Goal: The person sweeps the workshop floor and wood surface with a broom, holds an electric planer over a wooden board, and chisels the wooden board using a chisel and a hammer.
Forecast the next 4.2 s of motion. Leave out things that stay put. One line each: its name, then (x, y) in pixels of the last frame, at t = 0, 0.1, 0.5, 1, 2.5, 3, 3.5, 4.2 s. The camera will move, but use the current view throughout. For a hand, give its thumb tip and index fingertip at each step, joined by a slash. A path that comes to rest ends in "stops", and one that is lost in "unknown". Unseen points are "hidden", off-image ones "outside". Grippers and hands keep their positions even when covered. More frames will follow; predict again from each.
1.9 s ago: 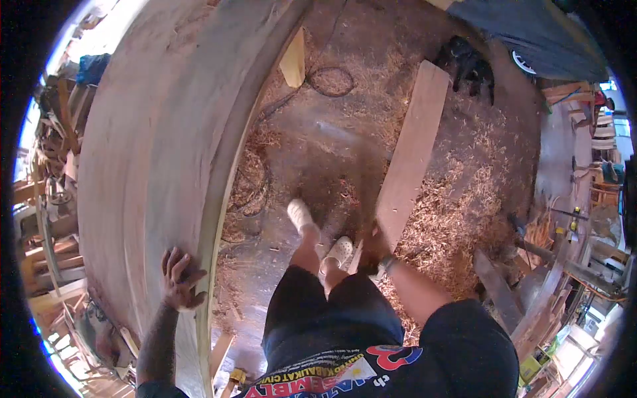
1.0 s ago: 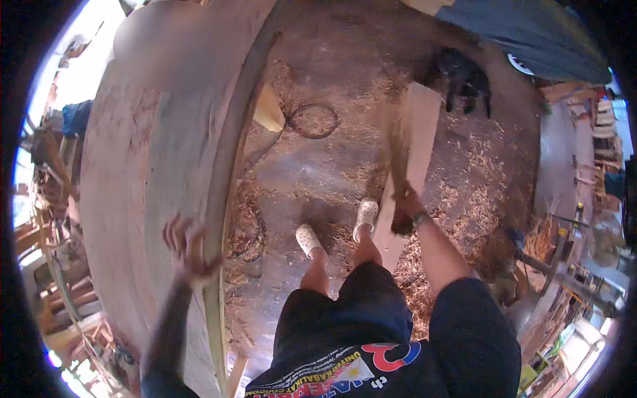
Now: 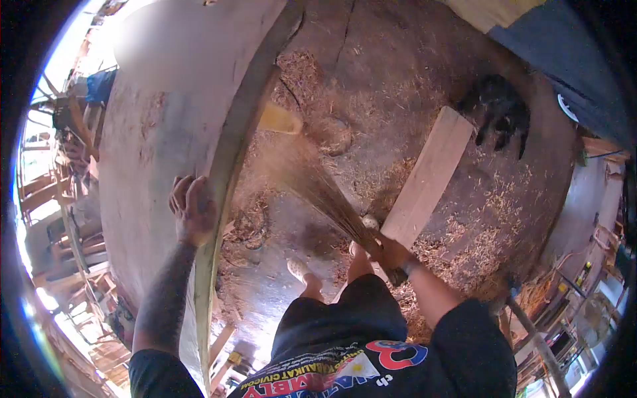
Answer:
stick broom: (328, 202) (351, 198) (304, 225) (422, 197) (131, 267) (121, 285) (124, 265) (124, 265)
left hand: (209, 204)/(201, 178) (209, 205)/(201, 179) (209, 206)/(201, 180) (209, 208)/(198, 181) (178, 347)/(182, 332) (112, 280)/(115, 275) (283, 188)/(307, 176) outside
right hand: (373, 258)/(372, 231) (383, 261)/(391, 232) (320, 259)/(320, 234) (426, 255)/(430, 244) (219, 386)/(198, 365) (391, 330)/(392, 318) (453, 259)/(448, 246) (492, 103)/(485, 92)

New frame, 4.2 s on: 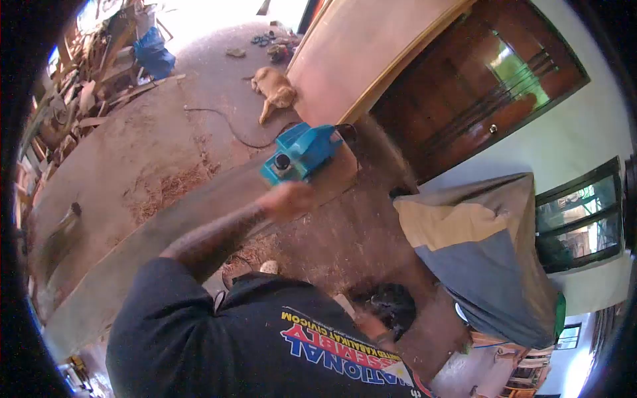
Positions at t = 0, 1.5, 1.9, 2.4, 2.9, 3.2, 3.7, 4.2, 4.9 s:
teal electric planer: (303, 152) (327, 146) (381, 118) (351, 140) (327, 163) (321, 167) stops
left hand: (309, 206)/(311, 199) (374, 190)/(355, 186) (406, 168)/(402, 173) (382, 176)/(378, 182) (351, 198)/(346, 205) (344, 192)/(342, 197) (340, 189)/(339, 192) (340, 187)/(339, 190) (340, 182)/(339, 186)
right hand: (355, 325)/(356, 316) (349, 139)/(332, 140) (395, 110)/(386, 112) (353, 136)/(350, 135) (330, 162)/(329, 161) (323, 166)/(323, 165) stops

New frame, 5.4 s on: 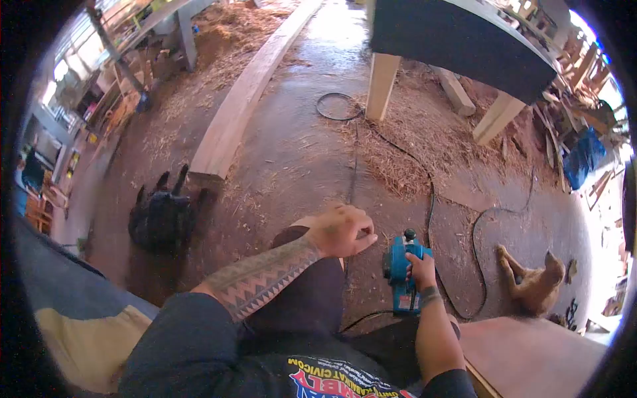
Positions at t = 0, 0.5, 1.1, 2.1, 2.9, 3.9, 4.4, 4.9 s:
left hand: (373, 239)/(367, 234) (362, 245)/(355, 240) (360, 245)/(354, 239) (362, 234)/(356, 230) (357, 239)/(351, 233) outside/(269, 360) (200, 97)/(202, 117) (191, 132)/(194, 141)
right hand: (407, 253)/(409, 257) (399, 254)/(403, 257) (398, 257)/(402, 259) (393, 256)/(406, 255) (406, 251)/(407, 263) unknown

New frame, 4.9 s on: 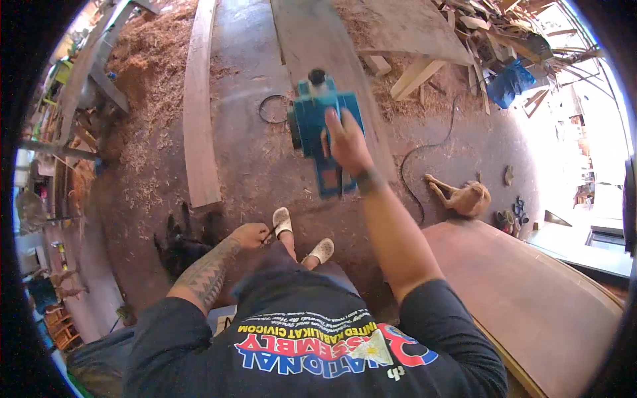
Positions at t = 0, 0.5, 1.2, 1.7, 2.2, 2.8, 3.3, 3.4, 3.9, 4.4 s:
teal electric planer: (325, 127) (337, 186) (332, 158) (348, 204) (327, 135) (310, 86) (351, 222) (347, 213) (327, 144) (308, 91)
left hand: (267, 238)/(265, 237) (267, 216)/(267, 212) (339, 100)/(330, 88) (356, 171)/(350, 165) (254, 201)/(247, 206) (256, 111)/(253, 117) (359, 208)/(341, 191) (352, 196)/(337, 180) (283, 193)/(282, 182) (286, 216)/(285, 212)
right hand: (330, 111)/(326, 124) (348, 197)/(343, 199) (340, 155)/(337, 163) (357, 220)/(354, 217) (335, 134)/(331, 141) (311, 67)/(311, 83) (361, 240)/(359, 232) (358, 229)/(355, 223) (335, 146)/(331, 154) (314, 78)/(312, 93)

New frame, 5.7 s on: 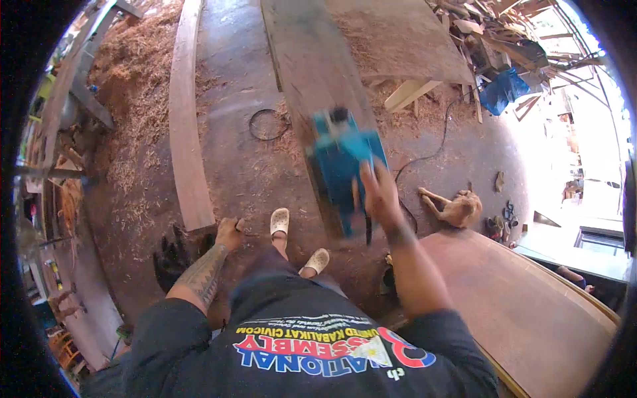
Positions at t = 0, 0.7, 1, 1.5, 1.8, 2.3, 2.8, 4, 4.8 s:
teal electric planer: (347, 167) (378, 238) (367, 205) (351, 167) (337, 127) (317, 87) (303, 55) (401, 246) (355, 110)
left hand: (242, 226)/(238, 224) (307, 170)/(303, 160) (367, 167)/(363, 152) (332, 105)/(330, 99) (296, 211)/(298, 202) (318, 269)/(327, 258) (268, 194)/(267, 202) (331, 220)/(325, 212) (297, 139)/(293, 132)
right hand: (363, 164)/(357, 173) (393, 254)/(384, 250) (380, 213)/(371, 215) (364, 162)/(357, 172) (346, 116)/(341, 131) (325, 65)/(324, 86) (309, 26)/(305, 43) (420, 265)/(408, 262) (367, 96)/(361, 113)

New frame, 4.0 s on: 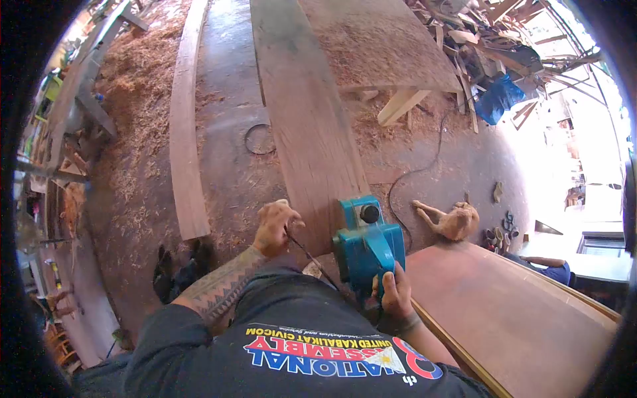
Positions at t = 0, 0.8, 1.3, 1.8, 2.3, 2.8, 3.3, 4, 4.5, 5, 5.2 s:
teal electric planer: (369, 251) (319, 118) (313, 69) (374, 230) (375, 195) (341, 115) (335, 94) (379, 211) (346, 125) (321, 70) (314, 55)
left hand: (300, 224)/(295, 217) (275, 149)/(273, 143) (245, 126)/(248, 131) (379, 203)/(383, 190) (360, 169)/(359, 153) (305, 155)/(302, 151) (300, 160)/(300, 158) (324, 219)/(327, 212) (303, 151)/(301, 147) (300, 147)/(298, 144) (299, 146)/(296, 144)
right hand: (389, 270)/(378, 267) (329, 103)/(326, 120) (321, 41)/(317, 58) (392, 242)/(383, 237) (390, 203)/(381, 205) (355, 98)/(349, 115) (346, 73)/(340, 89) (399, 224)/(386, 225) (362, 109)/(356, 126) (332, 46)/(327, 61) (323, 29)/(318, 43)

